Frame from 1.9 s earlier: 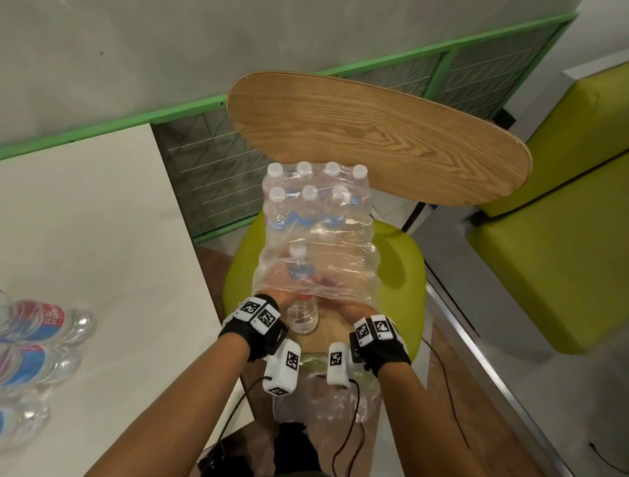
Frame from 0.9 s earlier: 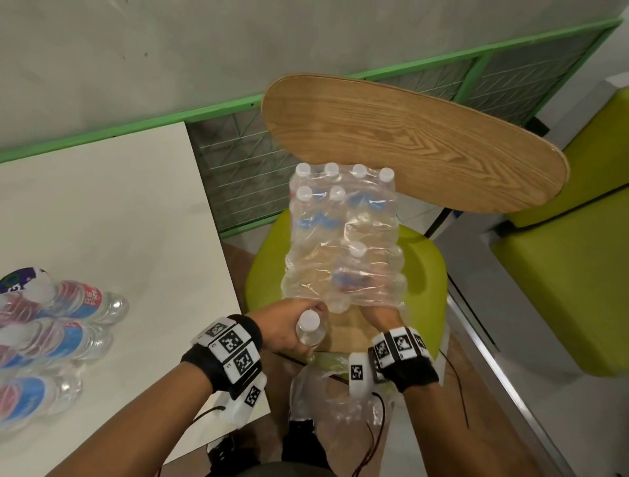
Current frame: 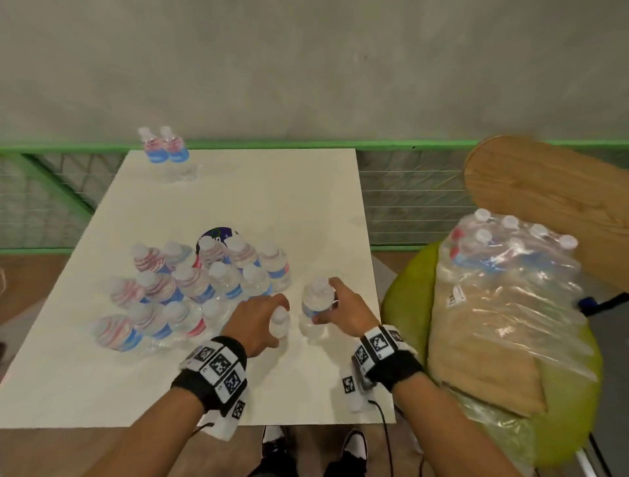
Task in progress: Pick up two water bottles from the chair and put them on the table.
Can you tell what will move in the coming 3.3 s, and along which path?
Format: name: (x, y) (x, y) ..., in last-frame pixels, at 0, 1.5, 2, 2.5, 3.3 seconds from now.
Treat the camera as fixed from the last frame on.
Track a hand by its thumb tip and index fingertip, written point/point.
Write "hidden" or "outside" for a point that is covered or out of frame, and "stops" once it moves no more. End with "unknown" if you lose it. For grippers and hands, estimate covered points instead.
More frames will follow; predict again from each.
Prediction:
clear water bottle with white cap: (278, 326) (253, 322) stops
clear water bottle with white cap: (316, 307) (287, 289) stops
clear water bottle with white cap: (503, 258) (503, 258) (500, 306) (495, 367) (395, 326)
clear water bottle with white cap: (470, 252) (470, 252) (470, 252) (470, 252) (498, 383)
left hand: (283, 342)/(288, 310) (483, 350)/(491, 337) (512, 336)/(475, 326) (509, 397)/(502, 351) (405, 356)/(404, 320)
right hand: (311, 323)/(321, 289) (527, 341)/(514, 315) unknown

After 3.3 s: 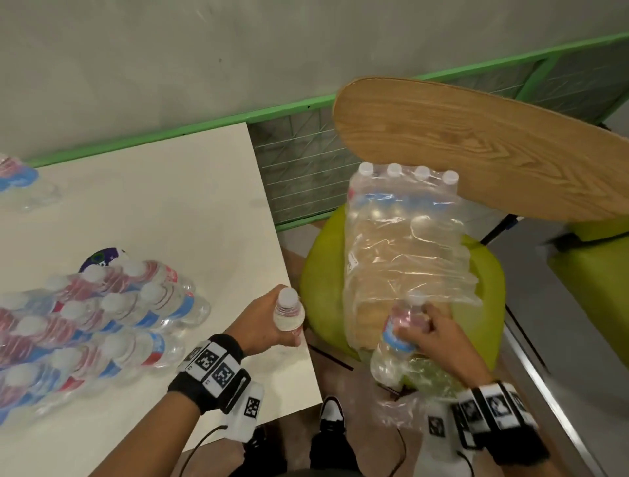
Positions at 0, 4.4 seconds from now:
clear water bottle with white cap: (289, 313) (180, 349)
clear water bottle with white cap: (398, 339) (193, 273)
clear water bottle with white cap: (442, 199) (361, 345)
clear water bottle with white cap: (417, 194) (409, 298)
left hand: (301, 342)/(297, 304) (370, 366)/(376, 322)
right hand: (394, 329)/(403, 317) (401, 317)/(407, 307)

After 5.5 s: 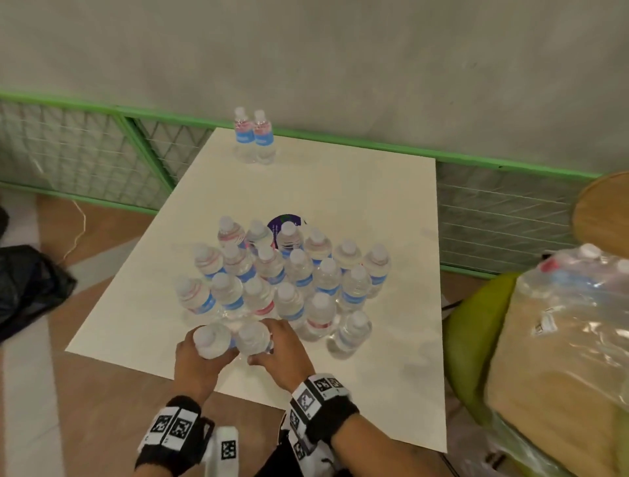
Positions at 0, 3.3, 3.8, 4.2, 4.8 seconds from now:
clear water bottle with white cap: hidden (543, 378) (553, 393) (544, 413) (389, 373)
clear water bottle with white cap: (568, 262) (568, 262) (547, 302) (525, 341) (482, 422)
left hand: (240, 352)/(223, 338) (555, 407)/(569, 372) (571, 426)/(574, 396) (557, 444)/(571, 400) (410, 408)/(411, 359)

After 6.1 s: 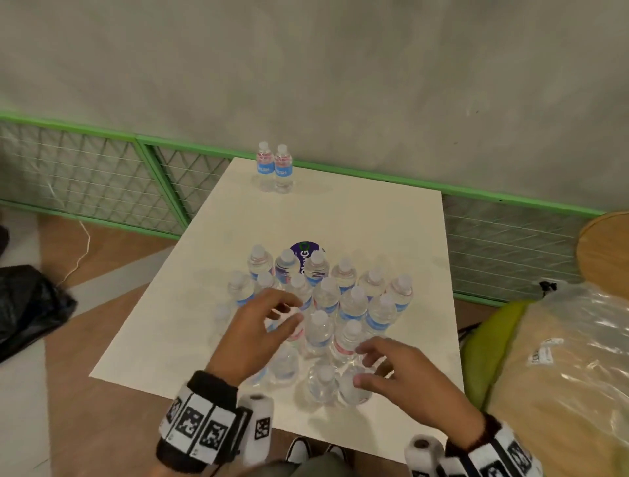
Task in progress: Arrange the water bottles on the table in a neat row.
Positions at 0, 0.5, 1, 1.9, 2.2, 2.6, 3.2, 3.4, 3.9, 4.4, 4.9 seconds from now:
clear water bottle with white cap: (260, 264) (260, 264) (255, 266) (260, 181) (260, 181) (258, 174) stops
clear water bottle with white cap: (287, 267) (287, 267) (279, 265) (303, 182) (305, 181) (300, 173) (299, 170) stops
left hand: (303, 317)/(305, 307) (265, 226)/(270, 219) (256, 256)/(272, 249) (263, 170)/(263, 164) (264, 169)/(264, 164) (261, 166)/(262, 158) stops
right hand: (352, 383)/(352, 358) (287, 234)/(290, 226) (281, 266)/(278, 253) (311, 174)/(304, 174) (303, 169)/(310, 165) (301, 162)/(302, 157) (301, 160)/(301, 153) (308, 157)/(300, 155) (303, 156)/(298, 153) stops

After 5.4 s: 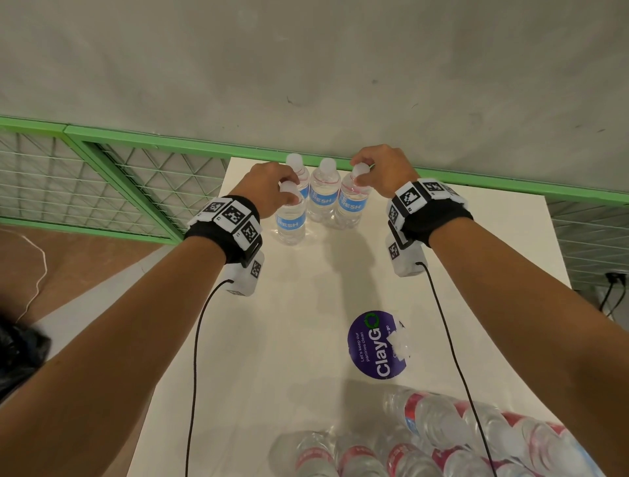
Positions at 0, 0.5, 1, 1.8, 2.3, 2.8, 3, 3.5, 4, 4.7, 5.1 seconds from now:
clear water bottle with white cap: hidden hidden hidden outside outside (305, 300) (313, 265) (320, 232) (324, 218) stops
clear water bottle with white cap: hidden hidden hidden outside outside (369, 299) (374, 263) (382, 220) (383, 205) stops
left hand: (298, 198)/(296, 182) (290, 216)/(291, 179) (283, 213)/(287, 182) outside/(340, 453) outside/(331, 467) (308, 289)/(314, 269) (307, 256)/(321, 240) (317, 211)/(332, 201) (331, 198)/(336, 186) stops
right hand: (358, 181)/(353, 164) (359, 190)/(356, 161) (362, 179)/(354, 167) (381, 451)/(366, 419) outside/(354, 467) (374, 290)/(373, 278) (380, 254)/(374, 236) (392, 206)/(387, 190) (393, 188)/(387, 172) (389, 184)/(386, 170) (390, 183)/(387, 168)

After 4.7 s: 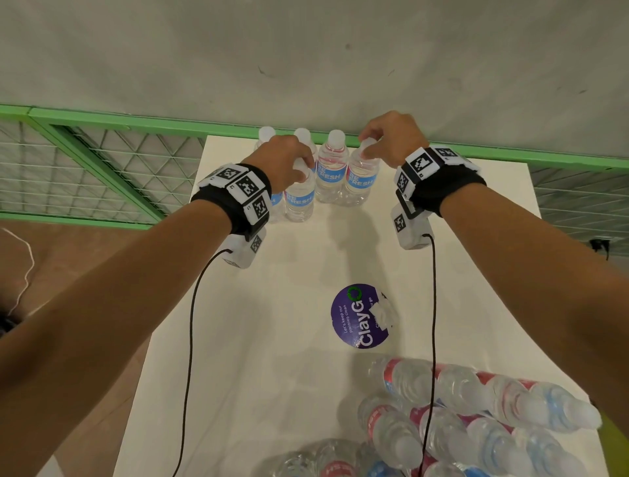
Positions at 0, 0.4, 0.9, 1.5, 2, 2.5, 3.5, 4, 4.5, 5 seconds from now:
clear water bottle with white cap: (295, 467) (295, 467) (295, 467) (295, 467) (293, 432) (301, 265) (322, 209) (326, 198) stops
clear water bottle with white cap: (407, 379) (407, 379) (407, 379) (407, 379) (392, 349) (364, 271) (397, 193) (392, 180) stops
left hand: (304, 174)/(312, 164) (305, 174)/(311, 163) (305, 177)/(313, 161) (326, 432)/(327, 409) outside/(293, 472) (303, 282)/(312, 260) (333, 191)/(342, 177) (337, 176)/(345, 163) stops
right hand: (365, 154)/(362, 140) (366, 153)/(363, 138) (362, 158)/(363, 131) (401, 406)/(388, 369) (405, 356)/(397, 347) (373, 275)/(373, 252) (415, 178)/(402, 167) (410, 163)/(397, 151) stops

